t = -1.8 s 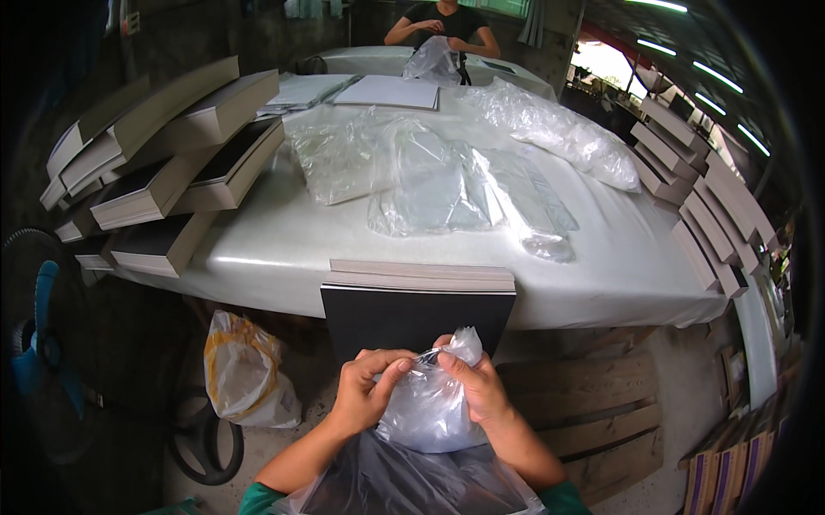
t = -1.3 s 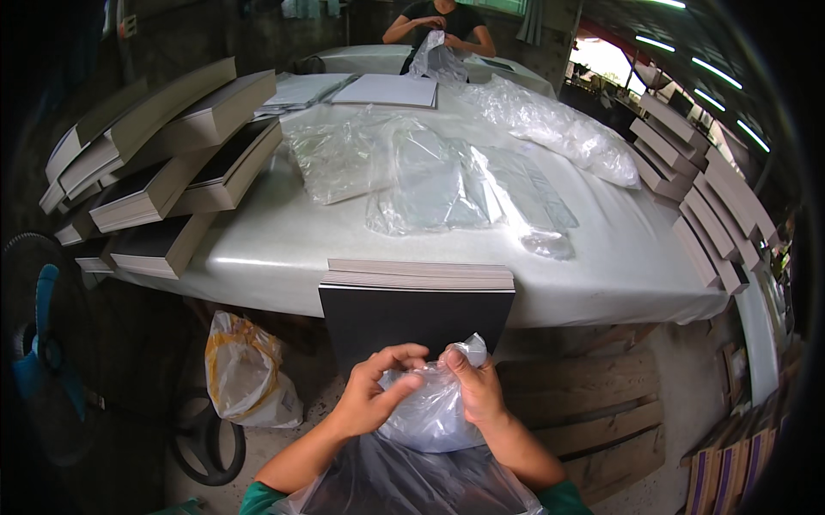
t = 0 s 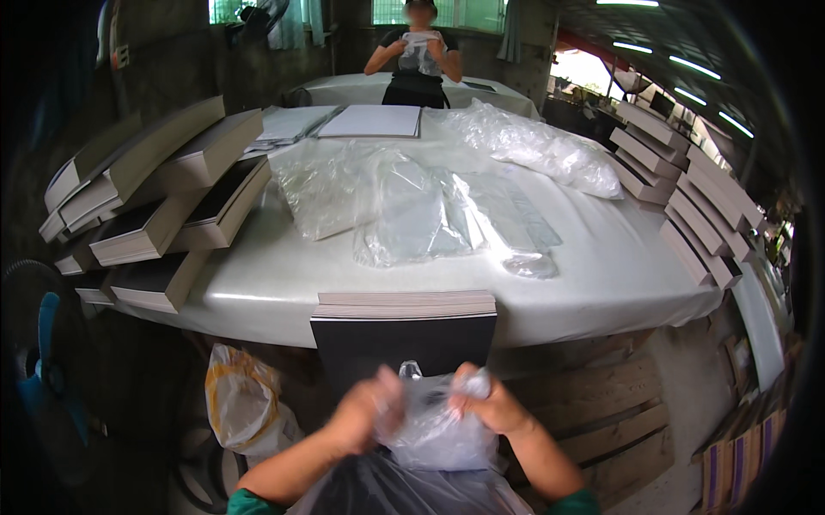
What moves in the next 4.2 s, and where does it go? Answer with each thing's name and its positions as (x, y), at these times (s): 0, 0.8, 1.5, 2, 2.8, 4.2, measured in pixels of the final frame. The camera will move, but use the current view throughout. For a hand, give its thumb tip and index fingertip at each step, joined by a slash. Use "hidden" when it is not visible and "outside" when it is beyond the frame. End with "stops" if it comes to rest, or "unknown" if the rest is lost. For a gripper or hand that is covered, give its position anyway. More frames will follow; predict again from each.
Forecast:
bunch of clear plastic bags: (441, 422) (449, 418) (468, 443) (477, 412) (507, 417) (417, 427)
black and white board: (404, 354) (404, 354) (404, 354) (402, 371) (394, 480) (410, 497)
clear plastic bag: hidden (431, 418) (387, 410) (408, 371) (394, 480) (410, 497)
left hand: (400, 396)/(403, 419) (354, 431)/(358, 445) (266, 377)/(288, 383) (316, 362)/(317, 330) (344, 433)/(347, 430) (402, 417)/(389, 420)
right hand: (451, 399)/(459, 392) (499, 369)/(489, 378) (484, 404)/(477, 414) (522, 362)/(504, 332) (460, 431)/(459, 433) (419, 407)/(409, 406)

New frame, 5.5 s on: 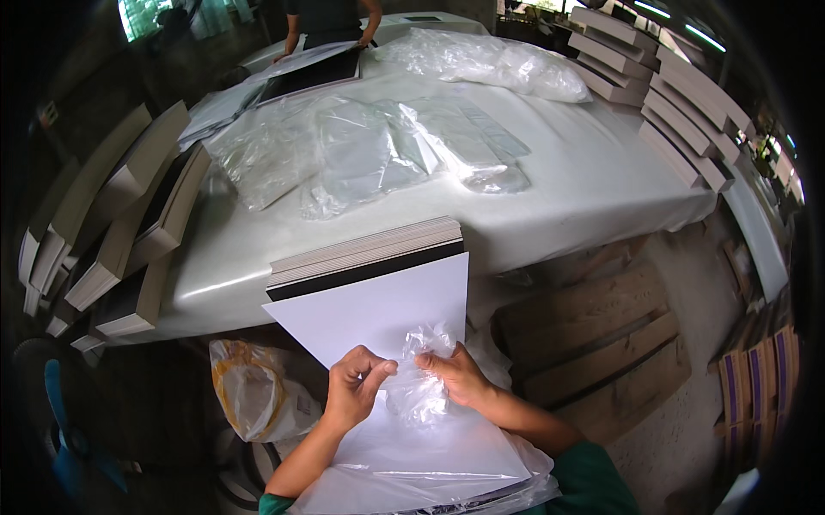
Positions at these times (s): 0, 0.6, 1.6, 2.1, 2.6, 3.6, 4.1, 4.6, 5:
bunch of clear plastic bags: (420, 377) (472, 375) (463, 339) (526, 338) (516, 367) (528, 356) (537, 360) (446, 338) (421, 366)
black and white board: (380, 315) (380, 315) (370, 336) (413, 410) (424, 446) stops
clear plastic bag: hidden (397, 377) (364, 318) (414, 410) (411, 440) (362, 343) (410, 434) (408, 462) (408, 462)
left hand: (393, 367)/(390, 372) (325, 371)/(337, 375) (268, 339)/(268, 307) (338, 388)/(343, 386) (286, 417)/(289, 390) (366, 401)/(353, 378) (360, 411)/(364, 401) (437, 403)/(431, 383) (400, 361)/(398, 357)
right hand: (420, 354)/(415, 348) (468, 376)/(465, 370) (492, 289)/(469, 255) (483, 365)/(478, 362) (543, 340)/(543, 323) (466, 386)/(471, 377) (484, 371)/(478, 361) (439, 318)/(388, 269) (424, 350)/(417, 336)

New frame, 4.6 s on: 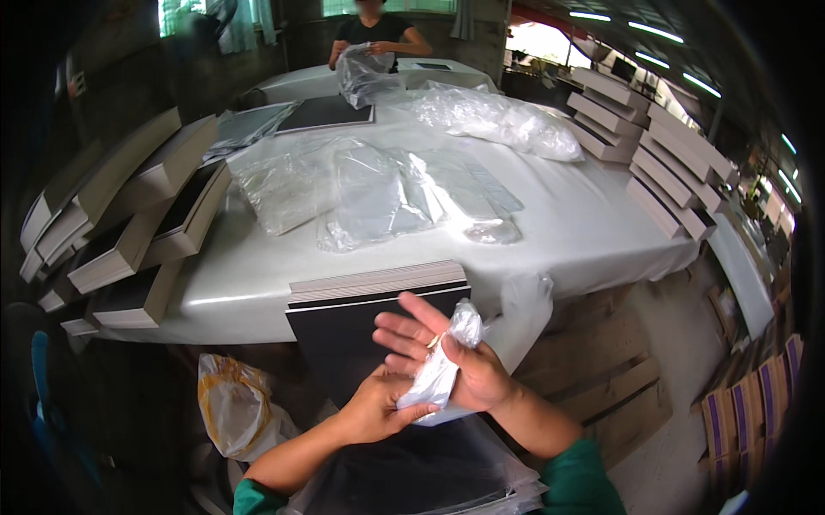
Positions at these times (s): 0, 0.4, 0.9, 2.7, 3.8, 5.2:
bunch of clear plastic bags: (449, 360) (422, 387) (431, 385) (434, 399) (449, 373) (442, 369)
black and white board: (361, 341) (361, 341) (361, 341) (361, 341) (379, 351) (401, 456)
clear plastic bag: hidden hidden hidden (417, 401) (379, 319) (401, 456)
left hand: (434, 419)/(429, 404) (404, 381)/(401, 378) (406, 421)/(393, 399) (407, 444)/(408, 437) (295, 348)/(297, 319) (426, 416)/(427, 372)
right hand: (449, 339)/(405, 298) (425, 374)/(419, 362) (439, 355)/(434, 355) (467, 355)/(476, 352) (496, 309)/(481, 282) (432, 355)/(399, 342)

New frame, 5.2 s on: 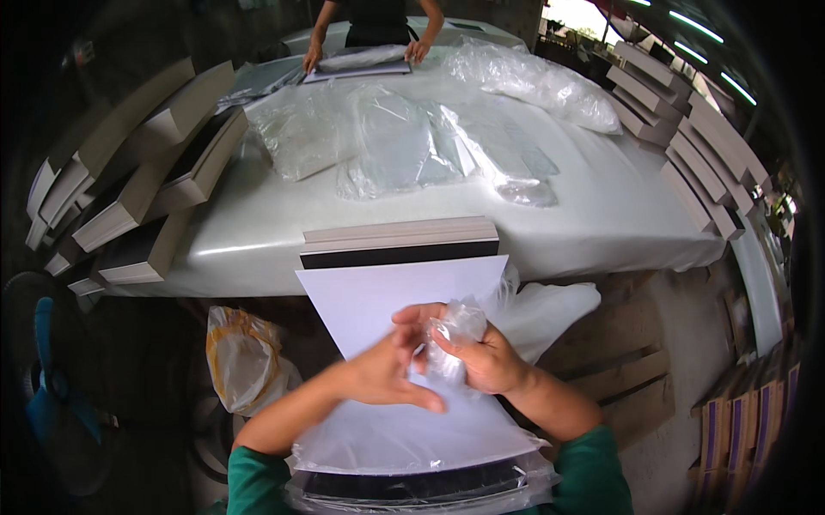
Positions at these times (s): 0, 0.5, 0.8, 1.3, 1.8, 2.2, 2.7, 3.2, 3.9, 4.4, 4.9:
bunch of clear plastic bags: (464, 337) (441, 338) (443, 342) (452, 350) (461, 367) (481, 351) (481, 344) (517, 344) (499, 357) (432, 338) (430, 339)
black and white board: (393, 299) (393, 299) (393, 299) (393, 299) (393, 299) (393, 299) (393, 299) (401, 343) (424, 422) (413, 435) (413, 435)
clear plastic bag: hidden hidden hidden (412, 332) (398, 352) (418, 371) (424, 373) (406, 346) (425, 422) (413, 435) (413, 435)
left hand: (441, 387)/(446, 338) (410, 323)/(404, 319) (391, 312)/(395, 324) (371, 299)/(383, 312) (343, 291)/(362, 313) (350, 368)/(351, 381) (333, 402)/(340, 402) (313, 353)/(317, 350) (348, 368)/(346, 365) (393, 322)/(402, 327) (390, 320)/(392, 322)
right hand: (455, 321)/(419, 304) (431, 319)/(422, 305) (434, 313)/(428, 306) (456, 328)/(447, 322) (447, 350)/(440, 340) (509, 308)/(502, 316) (512, 326)/(489, 299) (529, 324)/(526, 306) (490, 347)/(493, 347) (429, 320)/(406, 293) (422, 316)/(421, 299)

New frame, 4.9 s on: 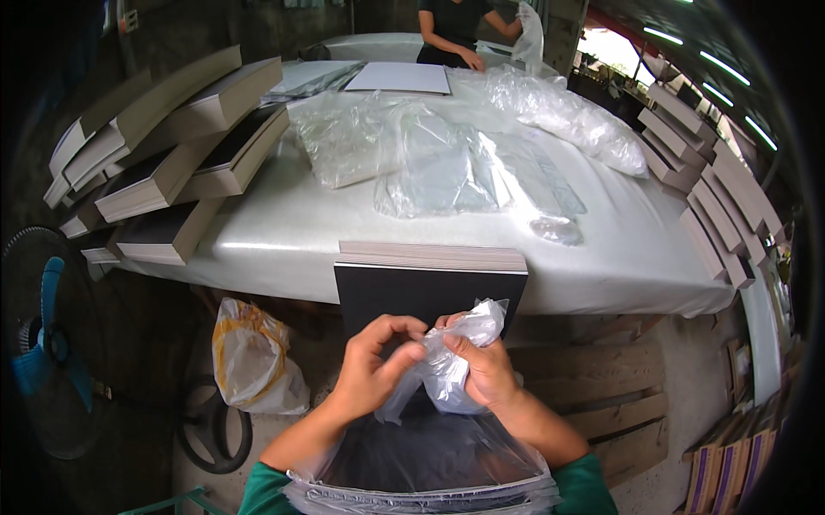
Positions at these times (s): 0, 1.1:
bunch of clear plastic bags: (454, 360) (479, 381)
left hand: (418, 337)/(419, 340) (399, 384)/(404, 390)
right hand: (450, 338)/(449, 321) (518, 349)/(522, 354)

